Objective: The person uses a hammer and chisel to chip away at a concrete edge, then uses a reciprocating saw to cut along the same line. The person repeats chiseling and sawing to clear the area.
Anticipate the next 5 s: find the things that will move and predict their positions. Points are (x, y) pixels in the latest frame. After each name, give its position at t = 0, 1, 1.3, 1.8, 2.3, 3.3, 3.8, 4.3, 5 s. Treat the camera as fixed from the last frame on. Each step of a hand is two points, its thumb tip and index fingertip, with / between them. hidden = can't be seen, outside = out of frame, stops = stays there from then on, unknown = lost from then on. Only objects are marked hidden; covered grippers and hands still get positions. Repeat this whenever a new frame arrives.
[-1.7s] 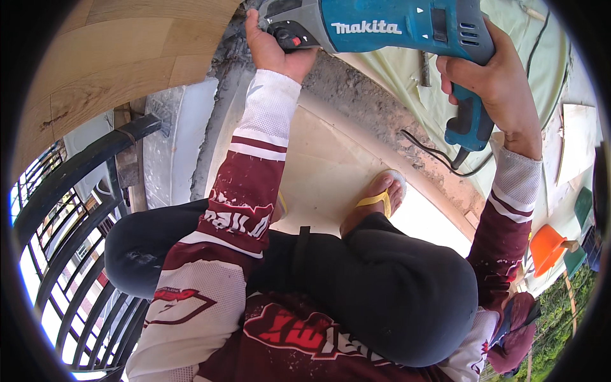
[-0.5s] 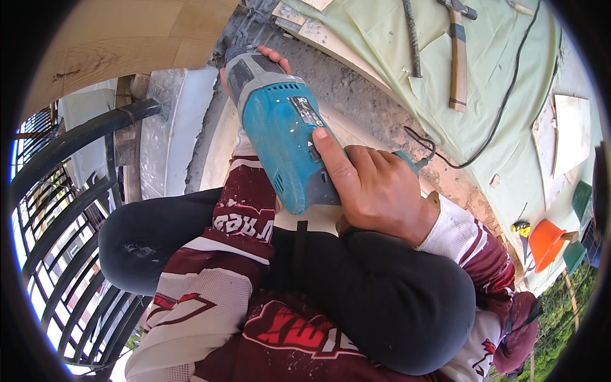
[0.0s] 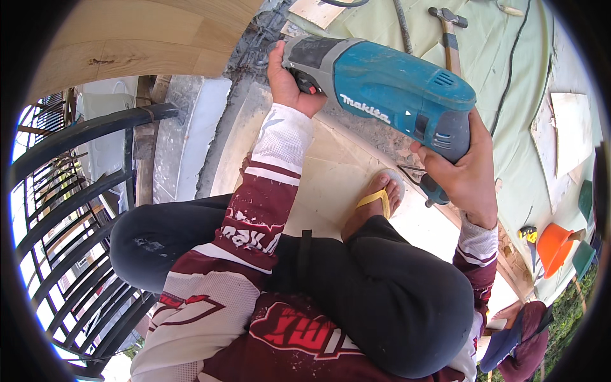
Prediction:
teal Makita rotary hammer drill: (387, 88) (290, 139) (300, 112) (372, 49) (383, 77) (394, 90) (374, 59) (397, 92) (380, 83)
left hand: (274, 42)/(303, 40) (234, 86)/(268, 68) (235, 74)/(270, 58) (269, 35)/(295, 29) (284, 44)/(305, 46) (296, 46)/(312, 51) (279, 42)/(297, 47) (314, 51)/(329, 59) (300, 50)/(313, 58)
right hand: (424, 151)/(432, 100) (351, 191)/(329, 129) (365, 155)/(354, 90) (434, 83)/(425, 54) (433, 120)/(430, 95) (431, 129)/(427, 106) (420, 83)/(412, 71) (443, 131)/(435, 114) (427, 114)/(418, 98)

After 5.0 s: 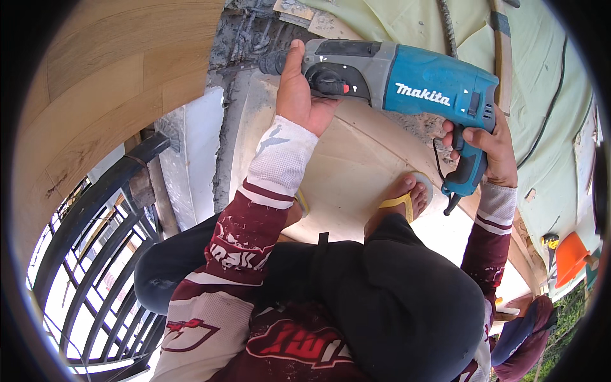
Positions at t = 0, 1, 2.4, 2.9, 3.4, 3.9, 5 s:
teal Makita rotary hammer drill: (411, 81) (408, 42) (398, 145) (388, 112) (385, 35) (410, 128) (379, 118)
left hand: (297, 38)/(317, 41) (280, 19)/(304, 18) (255, 66)/(295, 53) (261, 45)/(293, 41) (235, 14)/(268, 0) (298, 56)/(319, 60) (265, 46)/(299, 48)
right hand: (468, 131)/(458, 101) (471, 87)/(463, 73) (435, 221)/(461, 166) (431, 176)/(434, 139) (499, 127)/(492, 78) (446, 182)/(445, 152) (421, 181)/(428, 140)

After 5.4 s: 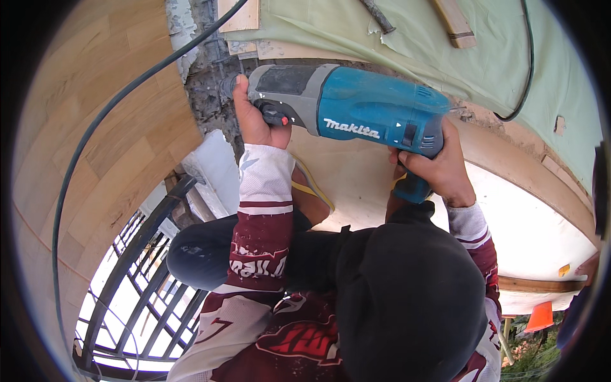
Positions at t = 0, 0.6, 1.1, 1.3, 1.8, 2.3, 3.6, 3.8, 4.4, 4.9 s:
teal Makita rotary hammer drill: (353, 105) (304, 91) (326, 99) (315, 88) (301, 51) (249, 58) (327, 108) (380, 121) (297, 119) (350, 122)
left hand: (236, 78)/(262, 70) (200, 86)/(232, 66) (224, 73)/(252, 63) (212, 74)/(238, 60) (201, 63)/(230, 42) (182, 85)/(202, 55) (212, 79)/(242, 67) (262, 81)/(284, 75) (196, 103)/(222, 81) (236, 93)/(265, 78)
right hand: (401, 153)/(400, 119) (378, 143)/(377, 87) (381, 153)/(384, 106) (371, 138)/(371, 85) (362, 85)/(357, 21) (280, 121)/(251, 36) (372, 156)/(380, 107) (420, 176)/(427, 140) (356, 182)/(356, 116) (405, 189)/(417, 124)

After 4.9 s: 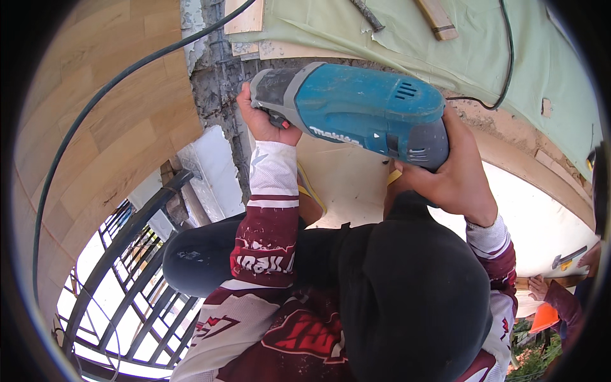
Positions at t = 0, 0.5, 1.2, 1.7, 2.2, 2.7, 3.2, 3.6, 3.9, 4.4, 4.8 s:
teal Makita rotary hammer drill: (346, 105) (322, 97) (285, 117) (244, 131) (321, 88) (302, 93) (301, 66) (309, 90) (278, 100) (324, 93) (286, 75)
left hand: (239, 85)/(267, 72) (234, 78)/(254, 72) (206, 99)/(232, 82) (198, 104)/(219, 79) (227, 85)/(249, 69) (216, 87)/(238, 73) (214, 78)/(236, 61) (220, 88)/(241, 75) (204, 99)/(227, 78) (224, 84)/(248, 71) (211, 89)/(232, 72)
right hand: (401, 159)/(406, 99) (366, 136)/(369, 103) (343, 166)/(330, 96) (300, 146)/(257, 88) (377, 125)/(370, 67) (340, 133)/(346, 79) (340, 107)/(351, 45) (341, 130)/(355, 79) (307, 139)/(315, 73) (357, 138)/(372, 88) (306, 106)/(320, 51)

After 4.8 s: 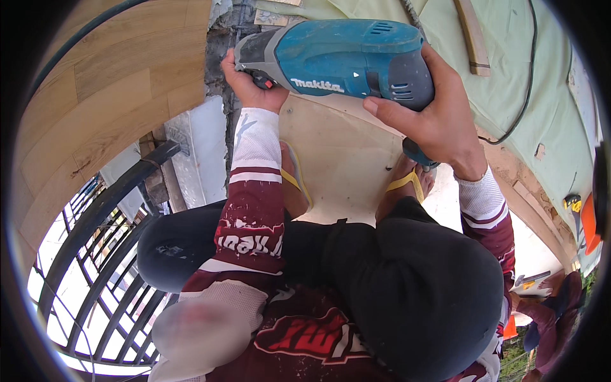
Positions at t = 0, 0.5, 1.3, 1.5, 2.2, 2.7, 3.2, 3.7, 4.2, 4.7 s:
teal Makita rotary hammer drill: (329, 59) (387, 76) (326, 99) (325, 111) (331, 104) (311, 99) (342, 103) (303, 129) (293, 99) (334, 30)
left hand: (225, 53)/(254, 40) (250, 50)/(286, 35) (231, 68)/(259, 58) (232, 66)/(260, 57) (232, 63)/(263, 51) (227, 61)/(265, 45) (237, 64)/(269, 52) (222, 84)/(261, 64) (215, 74)/(247, 52) (229, 38)/(258, 23)
right hand: (370, 103)/(387, 50) (428, 146)/(453, 79) (357, 156)/(384, 98) (356, 172)/(386, 110) (368, 173)/(389, 106) (356, 175)/(366, 97) (383, 179)/(397, 104) (356, 193)/(348, 117) (349, 161)/(332, 71) (382, 82)/(391, 53)

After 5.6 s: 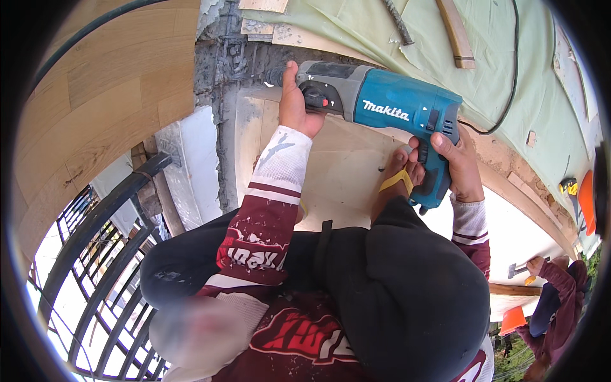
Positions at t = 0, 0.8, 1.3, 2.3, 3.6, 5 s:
teal Makita rotary hammer drill: (382, 99) (368, 104) (363, 102) (357, 113) (361, 96) (339, 95)
left hand: (288, 61)/(308, 65) (284, 70)/(298, 78) (279, 66)/(291, 75) (280, 64)/(296, 72) (261, 55)/(284, 55) (241, 60)/(269, 52)
right hand: (433, 132)/(424, 124) (410, 123)/(402, 126) (401, 120)/(396, 126) (393, 148)/(393, 137) (409, 140)/(411, 113) (372, 151)/(389, 112)

